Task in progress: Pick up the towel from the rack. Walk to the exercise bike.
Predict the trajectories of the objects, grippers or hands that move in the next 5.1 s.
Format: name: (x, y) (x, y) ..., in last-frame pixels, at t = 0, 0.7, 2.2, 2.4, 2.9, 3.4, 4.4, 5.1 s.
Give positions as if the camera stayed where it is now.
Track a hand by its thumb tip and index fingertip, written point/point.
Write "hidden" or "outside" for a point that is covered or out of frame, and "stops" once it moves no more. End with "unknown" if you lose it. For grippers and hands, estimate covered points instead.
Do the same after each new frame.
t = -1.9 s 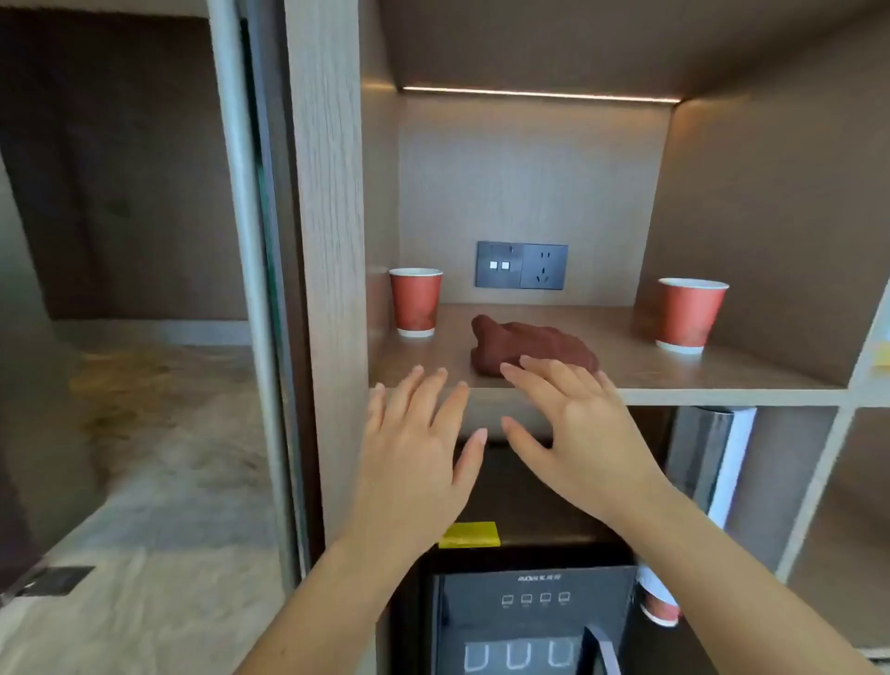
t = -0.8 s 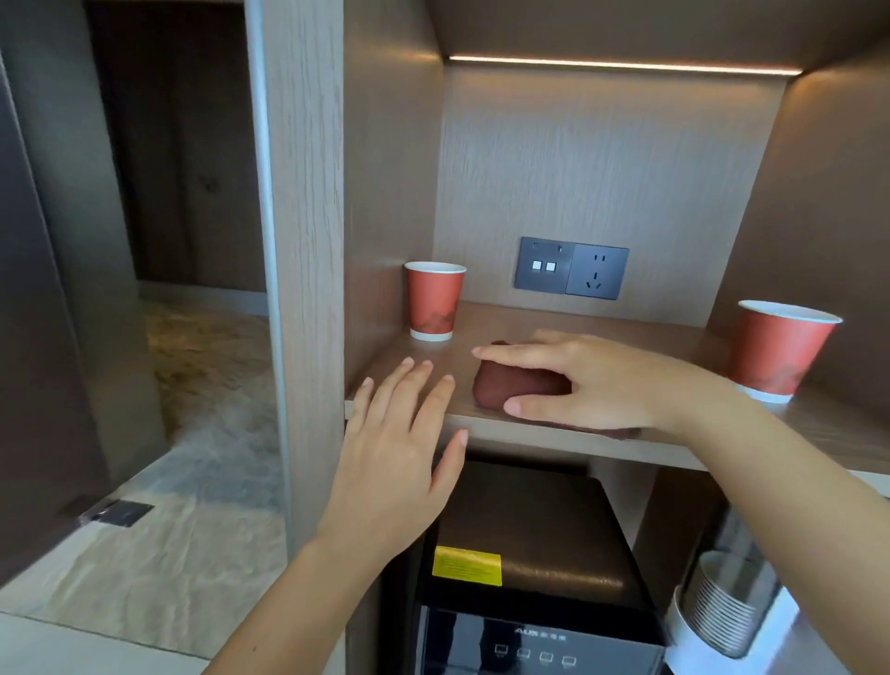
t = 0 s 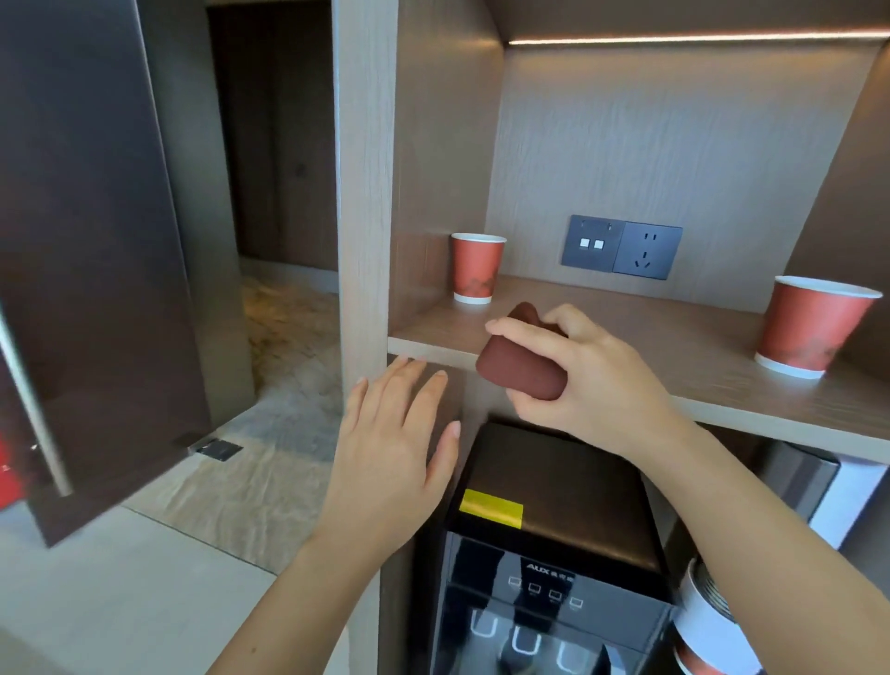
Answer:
dark brown folded towel: (528, 359) outside hidden hidden hidden hidden hidden hidden
right hand: (507, 387)/(487, 315) outside unknown

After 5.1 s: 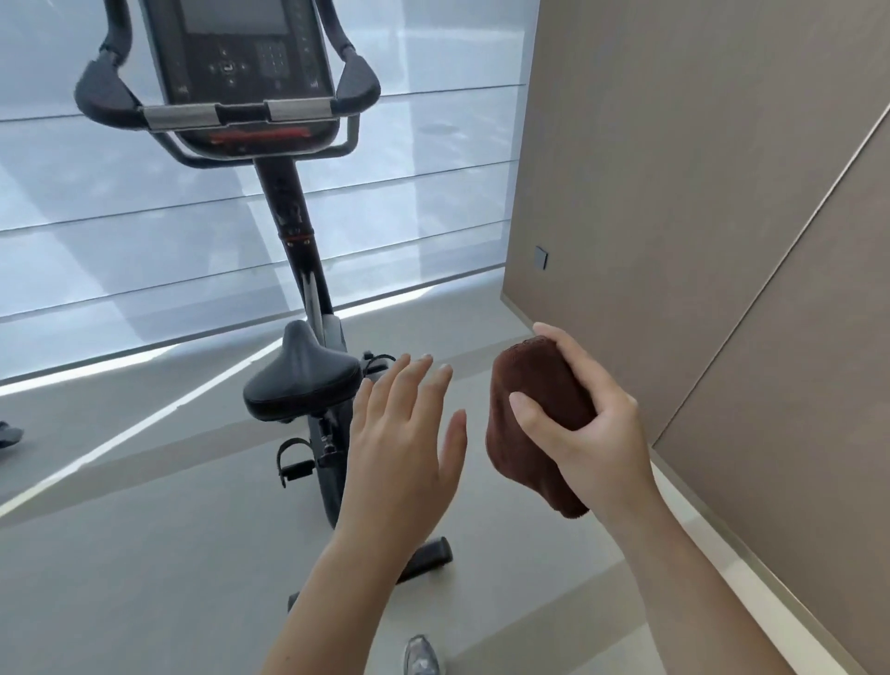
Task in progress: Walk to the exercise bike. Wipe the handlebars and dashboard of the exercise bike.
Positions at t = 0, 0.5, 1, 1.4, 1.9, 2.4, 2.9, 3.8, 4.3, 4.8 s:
dark brown folded towel: (538, 420) (469, 199) (447, 128) (419, 90) (369, 52) (370, 69) (363, 55) (358, 73) (351, 80) (371, 79)
left hand: (455, 417)/(442, 374) (430, 207)/(422, 190) (416, 139)/(408, 124) (391, 92)/(378, 86) (360, 89)/(343, 81) (356, 99)/(338, 95) (355, 96)/(336, 92) (349, 102)/(333, 98) (345, 102)/(329, 101) (353, 103)/(332, 103)
right hand: (514, 401)/(531, 327) (456, 191)/(464, 154) (436, 119)/(439, 92) (411, 82)/(410, 55) (359, 52)/(363, 26) (362, 76)/(355, 52) (353, 58)/(343, 37) (350, 81)/(333, 60) (344, 89)/(332, 65) (362, 86)/(356, 59)

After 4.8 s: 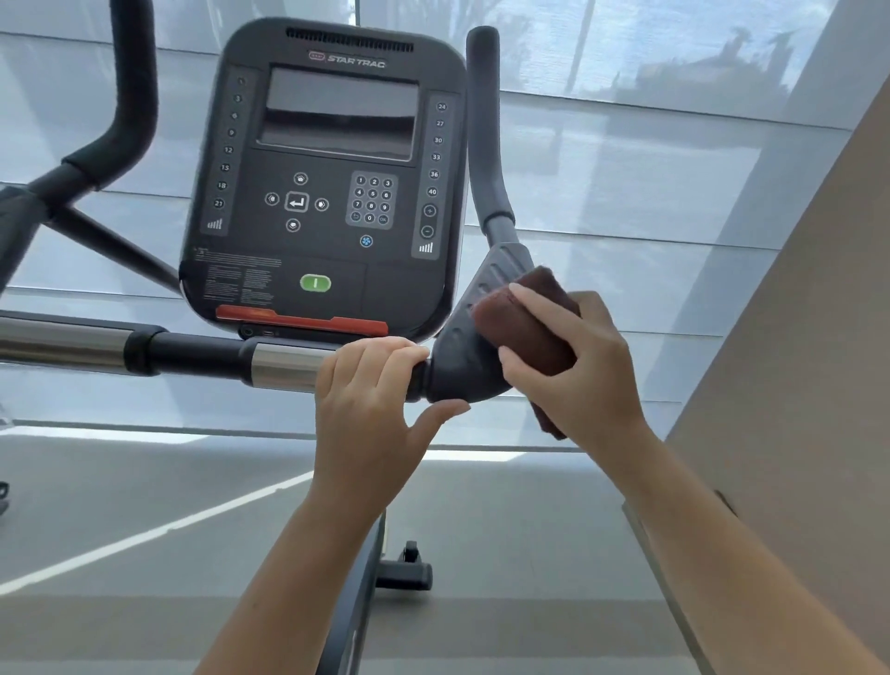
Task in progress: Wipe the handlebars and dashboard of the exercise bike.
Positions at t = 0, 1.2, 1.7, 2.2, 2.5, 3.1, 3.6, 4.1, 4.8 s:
dark brown folded towel: (531, 337) (563, 338) (557, 364) (549, 395) (545, 351) (545, 283) (587, 251) (538, 158) (511, 127)
left hand: (464, 392)/(418, 363) (487, 389)/(443, 340) (448, 393)/(441, 333) (434, 379)/(440, 324) (439, 384)/(439, 334) (465, 370)/(436, 349) (500, 287)/(496, 265) (492, 211)/(483, 179) (486, 216)/(487, 194)
right hand: (502, 348)/(507, 282) (552, 325)/(568, 295) unknown

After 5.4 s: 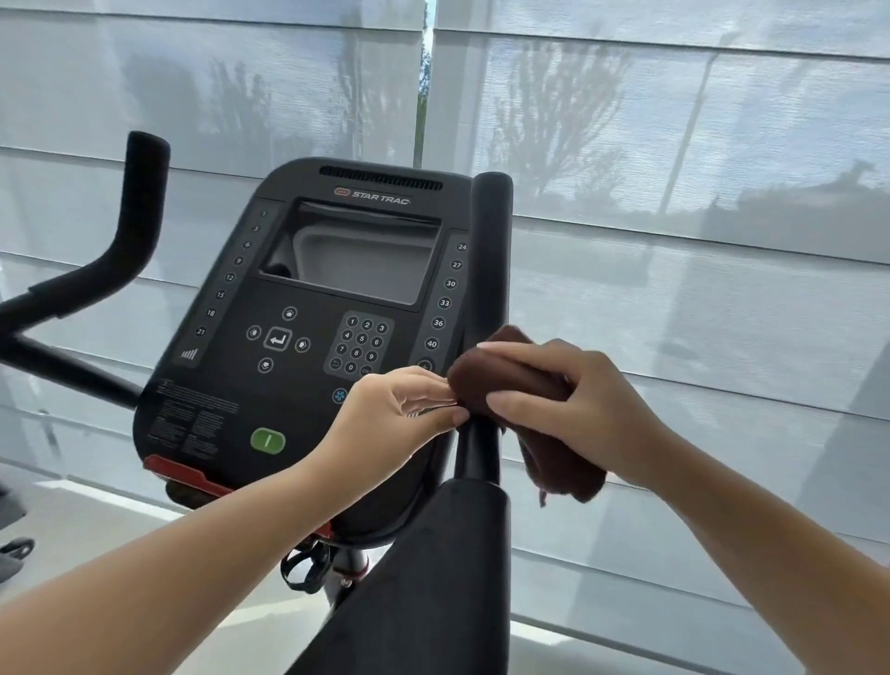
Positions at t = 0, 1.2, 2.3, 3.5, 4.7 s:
dark brown folded towel: (526, 406) (553, 381) (536, 322) (539, 291) (497, 224)
left hand: (469, 414)/(475, 376) (483, 410)/(479, 368) (498, 397)/(500, 362) (479, 388)/(479, 362) (488, 391)/(475, 357)
right hand: (484, 400)/(465, 345) (538, 352)/(555, 305) (513, 309)/(545, 266) (532, 287)/(542, 244) (509, 205)/(494, 171)

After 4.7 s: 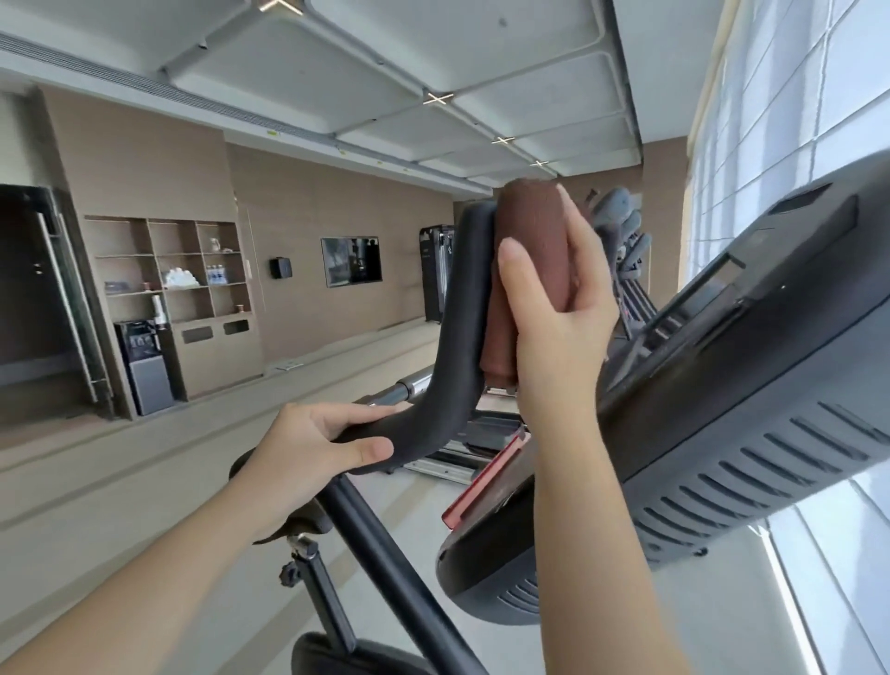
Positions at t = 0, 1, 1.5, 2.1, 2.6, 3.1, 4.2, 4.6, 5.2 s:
dark brown folded towel: (528, 276) (501, 440) (477, 458) (448, 481) (338, 484) (375, 404) (282, 429) (215, 453) (247, 416)
left hand: (392, 451)/(404, 410) (392, 449)/(402, 409) (381, 438)/(398, 409) (377, 450)/(395, 400) (319, 472)/(333, 432) (285, 480)/(313, 440) (246, 471)/(267, 448) (215, 488)/(231, 470) (258, 448)/(271, 430)
right hand: (517, 244)/(560, 189) (494, 422)/(547, 408) unknown

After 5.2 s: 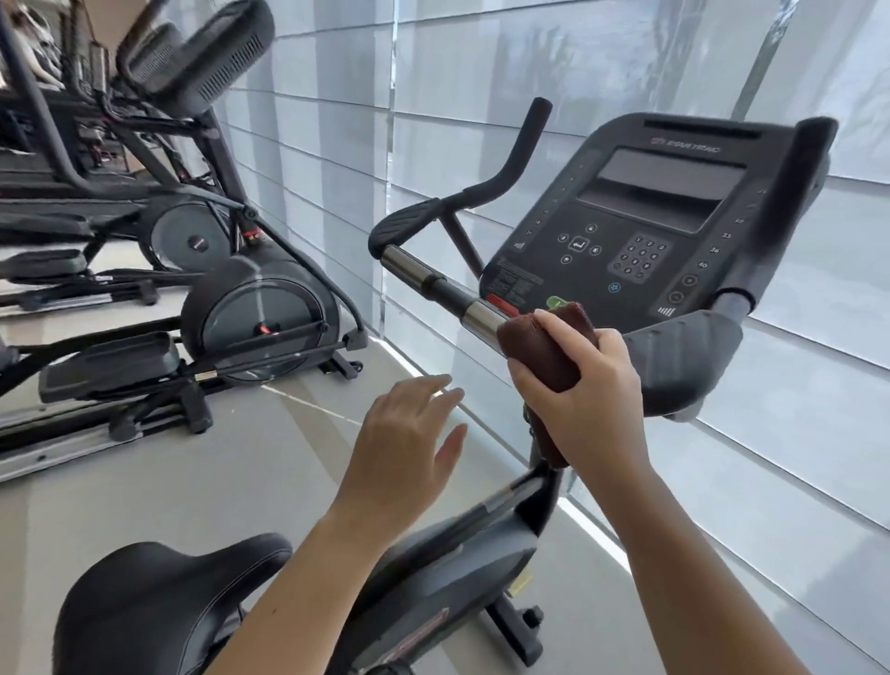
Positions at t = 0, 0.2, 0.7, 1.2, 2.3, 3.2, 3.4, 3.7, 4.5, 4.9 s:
dark brown folded towel: (548, 365) (518, 311) (499, 330) (499, 325) (508, 328) (444, 289) (442, 284) (439, 293) (427, 279) (420, 267)
left hand: (458, 431)/(455, 396) (443, 370)/(445, 340) (464, 340)/(473, 307) (474, 332)/(483, 299) (475, 327)/(484, 300) (413, 274)/(429, 265) (411, 268)/(423, 262) (410, 269)/(425, 261) (415, 275)/(425, 258) (402, 270)/(411, 250)
right hand: (511, 358)/(536, 304) (488, 297)/(520, 260) (465, 329)/(500, 279) (472, 322)/(494, 282) (473, 339)/(516, 294) (415, 277)/(451, 255) (424, 298)/(445, 257) (435, 300)/(423, 274) (405, 292)/(435, 246) (391, 270)/(419, 243)

